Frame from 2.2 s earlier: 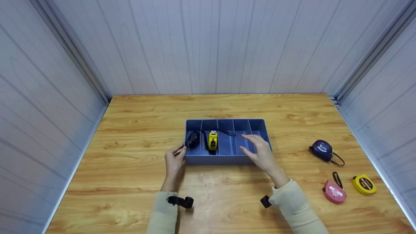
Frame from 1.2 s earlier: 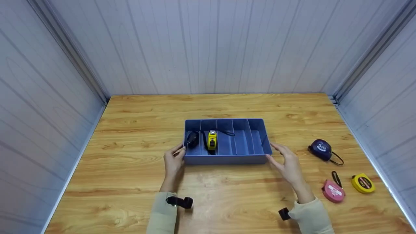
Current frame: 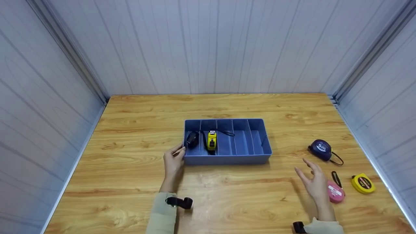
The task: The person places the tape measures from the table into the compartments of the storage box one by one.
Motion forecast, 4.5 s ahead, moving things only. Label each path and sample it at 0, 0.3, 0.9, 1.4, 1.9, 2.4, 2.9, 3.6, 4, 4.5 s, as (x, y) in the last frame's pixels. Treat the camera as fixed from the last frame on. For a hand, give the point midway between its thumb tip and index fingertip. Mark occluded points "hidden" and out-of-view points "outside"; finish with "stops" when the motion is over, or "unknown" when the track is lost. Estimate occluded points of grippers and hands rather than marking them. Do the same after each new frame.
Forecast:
pink tape measure: (334, 192) (334, 192) (334, 192) (333, 190) (333, 190) (333, 190) (333, 190) (331, 186) (325, 178) (312, 170)
right hand: (298, 162) (307, 165) (325, 170) (334, 177) (334, 181) (330, 184) (327, 186) (326, 181) (319, 174) (307, 166)

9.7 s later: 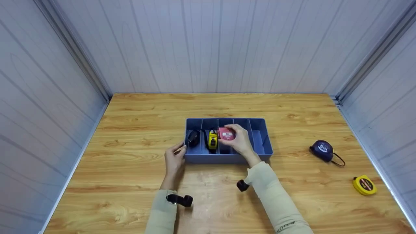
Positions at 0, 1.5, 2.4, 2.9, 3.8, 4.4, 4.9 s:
pink tape measure: (227, 135) (222, 146) stops
right hand: (220, 133) (221, 139) (231, 139) (242, 138) (262, 132) (272, 129) (281, 129)

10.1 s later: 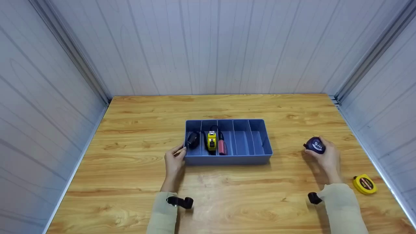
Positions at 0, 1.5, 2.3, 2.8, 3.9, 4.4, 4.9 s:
dark blue 5m tape measure: (316, 146) (297, 145) (283, 142) (277, 140) (261, 136) (255, 135) (249, 135)
right hand: (312, 142) (293, 142) (278, 139) (271, 137) (255, 133) (249, 132) (243, 132)

